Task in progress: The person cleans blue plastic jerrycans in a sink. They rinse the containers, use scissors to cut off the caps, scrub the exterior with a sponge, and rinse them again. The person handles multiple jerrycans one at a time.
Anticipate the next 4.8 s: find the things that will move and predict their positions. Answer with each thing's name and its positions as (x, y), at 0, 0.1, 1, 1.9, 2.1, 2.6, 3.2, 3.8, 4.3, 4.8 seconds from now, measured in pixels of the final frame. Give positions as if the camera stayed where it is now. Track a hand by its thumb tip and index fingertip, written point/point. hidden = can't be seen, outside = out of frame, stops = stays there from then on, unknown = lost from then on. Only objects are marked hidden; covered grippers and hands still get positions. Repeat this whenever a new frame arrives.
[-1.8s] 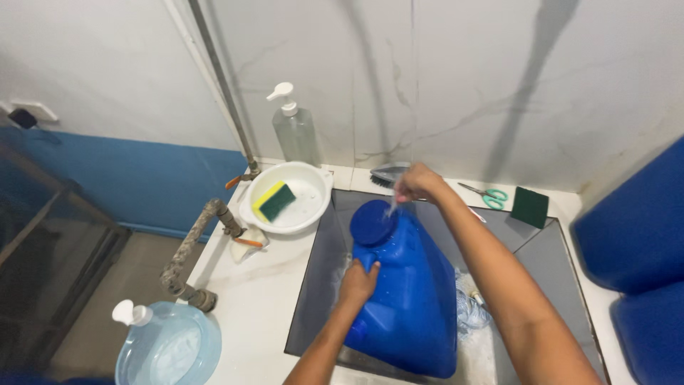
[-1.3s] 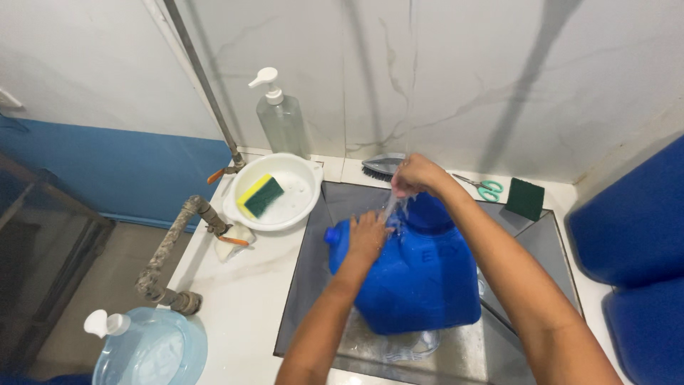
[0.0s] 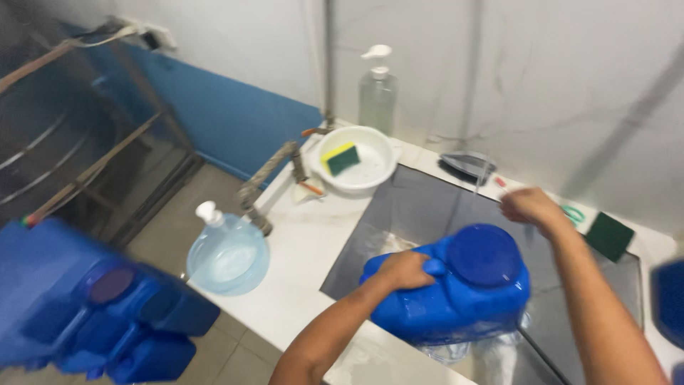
blue plastic jerrycan: (454, 289) (453, 285) outside (168, 368) (173, 368) (192, 355) stops
blue plastic jerrycan: hidden outside outside outside outside outside outside outside (458, 305) (497, 341)
round blue jerrycan cap: hidden hidden outside outside outside outside outside outside (523, 308) (564, 373)
large clear plastic cap seal: hidden hidden outside outside outside outside outside outside (495, 301) (537, 363)
small clear plastic spout seal: hidden hidden outside hidden hidden hidden outside outside (384, 276) (441, 309)
left hand: (429, 279)/(428, 263) (429, 285)/(430, 263) outside (151, 379)/(148, 366) (160, 375)/(154, 364) outside outside (2, 373)/(16, 335) (470, 310)/(460, 288) (357, 157)/(344, 156)
right hand: (505, 200)/(501, 203) (532, 207)/(526, 209) (387, 308)/(386, 302) outside outside/(194, 377) (195, 377)/(193, 369) outside (422, 289)/(416, 275) (544, 294)/(550, 274) (552, 340)/(566, 327)

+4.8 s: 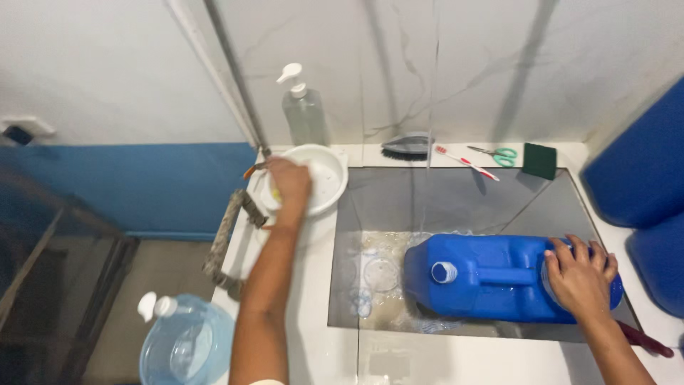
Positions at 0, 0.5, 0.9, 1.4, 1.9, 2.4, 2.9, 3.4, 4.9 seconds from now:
blue plastic jerrycan: (502, 278) (502, 296) (507, 293) (503, 294) (519, 295) (502, 294) (490, 294) (457, 295) (433, 297)
green-handled scissors: (497, 155) (497, 155) (497, 155) (486, 166) (499, 207) (568, 257) (583, 269) (535, 273) (460, 283)
round blue jerrycan cap: (572, 278) (594, 294) (617, 297) (617, 298) (626, 308) (596, 310) (564, 303) (514, 306) (454, 310)
large clear plastic cap seal: (546, 280) (570, 303) (581, 298) (600, 300) (598, 310) (569, 310) (531, 306) (483, 309) (457, 343)
small clear plastic spout seal: (444, 273) (461, 305) (463, 305) (465, 305) (462, 298) (379, 267) (369, 256) hidden hidden
orange valve lever: (251, 171) (253, 193) stops
left hand: (312, 166)/(298, 170) (365, 210)/(360, 210) (472, 304)/(454, 294) (486, 314)/(455, 304) (460, 291)/(456, 299) (363, 265)/(374, 252) (360, 253)/(355, 261) (391, 318)/(395, 309) (428, 276)/(429, 269)
right hand: (548, 256)/(553, 239) (573, 268)/(573, 257) (511, 178)/(509, 172) (493, 170)/(495, 164) (502, 219)/(494, 211) (564, 262)/(571, 250) (579, 279)/(591, 265) (527, 277)/(529, 266) (444, 283)/(452, 273)

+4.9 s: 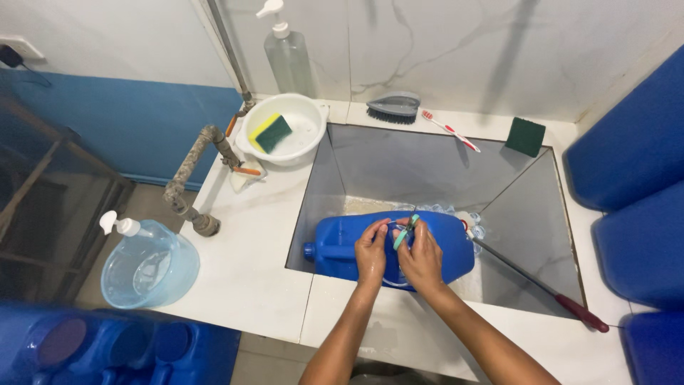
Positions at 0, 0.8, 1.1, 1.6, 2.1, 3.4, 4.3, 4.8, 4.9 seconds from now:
green-handled scissors: (406, 230) (417, 238) (412, 238) (415, 233) (416, 231) (359, 219) (374, 208) (382, 213) (384, 210)
round blue jerrycan cap: (395, 255) (396, 254) (396, 258) (397, 252) (394, 248) (404, 243) (408, 249) stops
large clear plastic cap seal: (393, 284) (390, 284) (386, 286) (385, 280) (373, 274) (374, 257) (378, 262) (387, 263) (386, 262)
left hand: (385, 226)/(388, 220) (394, 228)/(395, 219) (392, 229)/(395, 222) (393, 223)/(397, 218) (374, 239)/(368, 227) (373, 225)/(372, 225) (376, 235)/(372, 232) (385, 244)/(382, 243) (380, 245)/(379, 244)
right hand: (395, 231)/(404, 223) (406, 238)/(415, 228) (402, 234)/(414, 225) (406, 232)/(417, 226) (405, 232)/(411, 238) (375, 221)/(373, 211) (384, 213)/(383, 207) (389, 221)/(389, 208) (388, 220)/(388, 210)

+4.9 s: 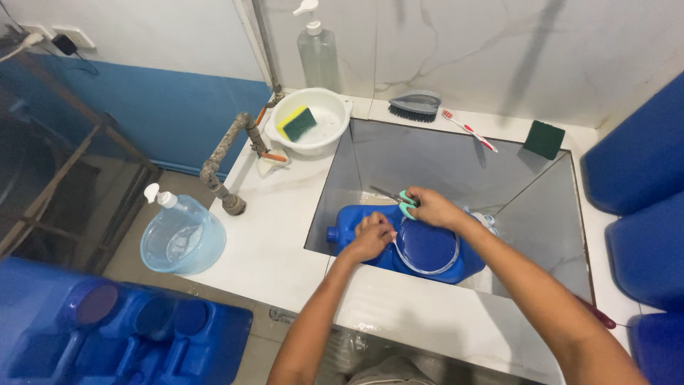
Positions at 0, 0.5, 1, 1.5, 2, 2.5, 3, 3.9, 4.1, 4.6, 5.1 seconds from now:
green-handled scissors: (401, 201) (421, 172) (459, 211) (455, 220) (412, 226) (377, 196) (482, 216) (312, 209) (300, 206) stops
round blue jerrycan cap: (427, 243) (416, 238) (403, 244) (414, 237) (411, 238) (411, 239) (412, 248) (263, 190) (250, 177) (294, 170) (361, 147)
large clear plastic cap seal: (400, 251) (462, 286) (482, 66) (363, 148) hidden hidden hidden hidden hidden hidden hidden
yellow and green sponge: (296, 123) (296, 123) (296, 123) (296, 123) (296, 123) (296, 123) (296, 123) (296, 123) (296, 123) (307, 115) (332, 141)
left hand: (395, 236)/(393, 235) (437, 298)/(431, 303) (455, 74)/(461, 84) (389, 186)/(396, 191) (401, 212)/(403, 206) (410, 254)/(382, 242) (394, 235)/(381, 251) (252, 198)/(245, 181) (241, 180)/(231, 164) (284, 169)/(287, 156) (328, 136)/(355, 137)
right hand: (405, 212)/(405, 203) (416, 174)/(414, 175) (456, 208)/(450, 208) (450, 222)/(446, 212) (409, 227)/(421, 216) (379, 194)/(375, 195) (477, 216)/(468, 207) (315, 208)/(318, 188) (294, 193)/(298, 189) (316, 127)/(312, 103) (334, 154)/(331, 134)

